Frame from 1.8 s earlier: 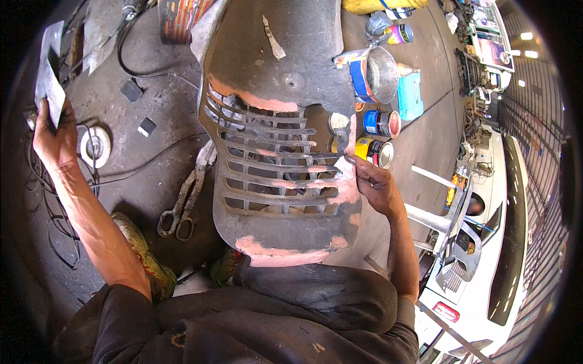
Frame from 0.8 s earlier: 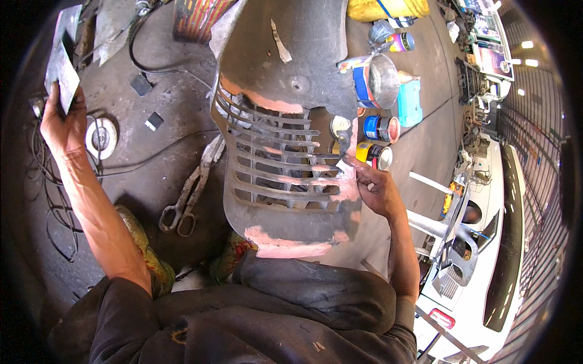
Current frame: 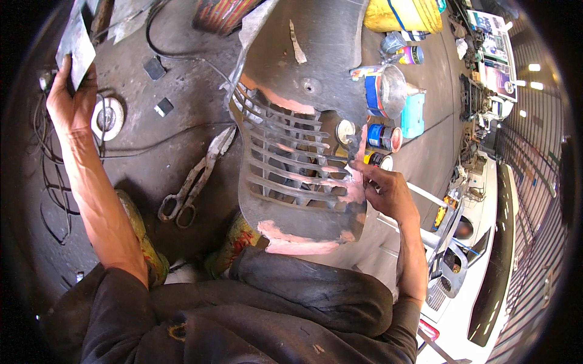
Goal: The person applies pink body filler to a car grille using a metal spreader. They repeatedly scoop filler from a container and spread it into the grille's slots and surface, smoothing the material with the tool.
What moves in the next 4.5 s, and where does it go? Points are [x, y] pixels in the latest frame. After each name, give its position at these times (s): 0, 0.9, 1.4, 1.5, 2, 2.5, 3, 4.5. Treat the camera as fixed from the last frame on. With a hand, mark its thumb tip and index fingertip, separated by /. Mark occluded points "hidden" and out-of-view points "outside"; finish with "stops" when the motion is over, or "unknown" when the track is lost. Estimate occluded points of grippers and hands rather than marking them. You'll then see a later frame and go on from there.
rectangular metal spreader: [82, 11] [85, 14] [89, 9] [89, 9] [91, 8] [93, 6] [92, 5] outside
right hand: [372, 188]/[356, 165] [371, 187]/[351, 167] [374, 198]/[351, 168] [372, 198]/[349, 168] [371, 203]/[346, 168] [371, 207]/[346, 168] [407, 138]/[402, 117] [344, 224]/[348, 219]

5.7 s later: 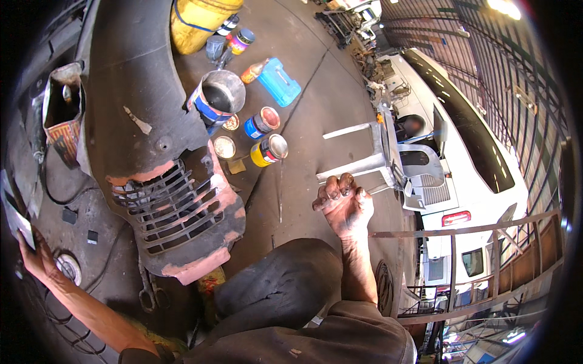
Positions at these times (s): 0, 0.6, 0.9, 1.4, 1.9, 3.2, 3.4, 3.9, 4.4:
rectangular metal spreader: [21, 225] [20, 218] [19, 216] [25, 217] [24, 212] [24, 204] [25, 205] [17, 236] [21, 236]
left hand: [27, 232]/[22, 225] [20, 227]/[19, 217] [18, 225]/[18, 214] [23, 230]/[24, 219] [22, 227]/[21, 217] [21, 218]/[20, 208] [23, 220]/[22, 210] unknown
right hand: [362, 190]/[347, 195] [372, 217]/[357, 220] [364, 223]/[351, 221] [342, 226]/[342, 231] [352, 244]/[350, 246] [323, 264]/[324, 240] [323, 270]/[333, 256] [273, 173]/[268, 164] [244, 208]/[234, 177]

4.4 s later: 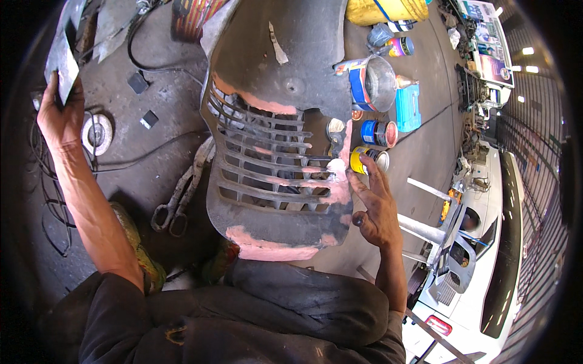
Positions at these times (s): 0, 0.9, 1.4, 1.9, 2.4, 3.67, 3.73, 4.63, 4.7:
rectangular metal spreader: [65, 69] [220, 122] [220, 118] [222, 116] hidden [223, 122] [223, 120] [214, 122] [218, 121]
rectangular metal spreader: [69, 21] [269, 61] [264, 63] [266, 63] hidden [268, 69] [269, 66] [262, 69] [267, 68]
left hand: [52, 84]/[58, 72] [193, 122]/[218, 96] [198, 117]/[220, 95] [200, 116]/[220, 94] unknown
right hand: [349, 215]/[350, 173] [373, 222]/[377, 157] [367, 227]/[375, 160] [374, 233]/[377, 159] [373, 233]/[376, 157] [352, 235]/[357, 161] [361, 225]/[371, 155] [390, 141]/[391, 146] [373, 184]/[367, 192]

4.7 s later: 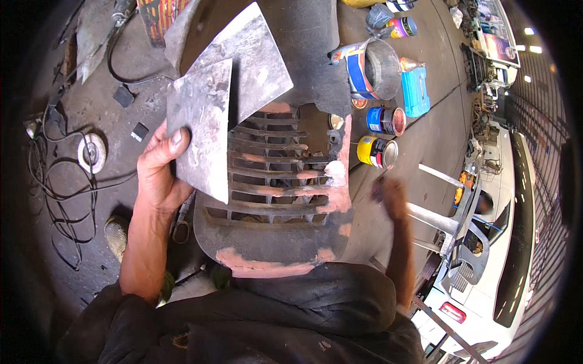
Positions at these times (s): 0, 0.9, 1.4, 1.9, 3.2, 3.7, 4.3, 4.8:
rectangular metal spreader: [200, 128] [206, 122] [209, 123] [211, 125] stops
left hand: [178, 135]/[200, 105] [183, 128]/[203, 100] [187, 130]/[205, 101] stops
right hand: [381, 176]/[376, 184] [353, 201]/[339, 178] [358, 204]/[335, 180] [352, 208]/[341, 173] [356, 210]/[347, 159] [355, 212]/[348, 161] [356, 197]/[347, 148] [357, 189]/[346, 148]

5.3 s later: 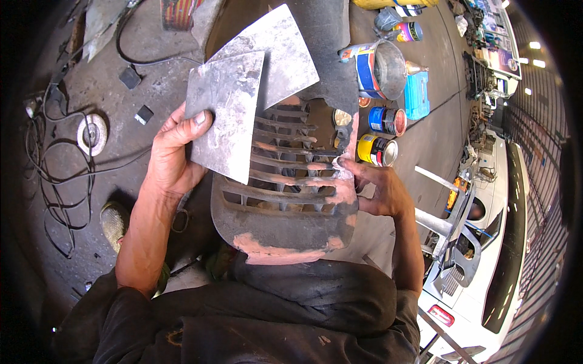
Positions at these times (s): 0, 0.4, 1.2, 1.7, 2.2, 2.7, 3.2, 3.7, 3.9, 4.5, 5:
right hand: [355, 200]/[344, 160] [357, 204]/[345, 158] [365, 218]/[347, 159] [360, 218]/[337, 158] [369, 215]/[339, 164] [367, 216]/[336, 160] [356, 224]/[337, 162] [352, 219]/[337, 155] [348, 215]/[342, 159] [341, 216]/[339, 161] [344, 222]/[346, 162]

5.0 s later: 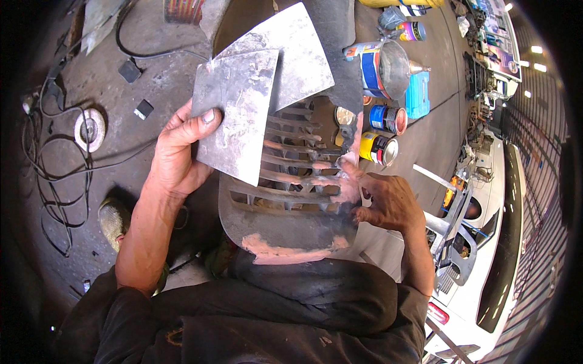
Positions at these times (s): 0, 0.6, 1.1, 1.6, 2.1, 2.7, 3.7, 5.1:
rectangular metal spreader: [234, 115] [234, 115] [230, 113] [357, 148] outside [185, 196] [209, 191] [214, 192]
rectangular metal spreader: [288, 56] [288, 57] [285, 56] [426, 83] [393, 178] [356, 154] [366, 192] [350, 191]
left hand: [210, 115]/[227, 91] [211, 115]/[228, 91] [205, 116]/[222, 89] [338, 140]/[347, 100] unknown
right hand: [347, 221]/[349, 161] [358, 214]/[350, 161] [379, 186]/[375, 149] [436, 123]/[410, 125] [401, 192]/[403, 178] [371, 168]/[364, 151] [390, 206]/[377, 187] [368, 210]/[361, 188]

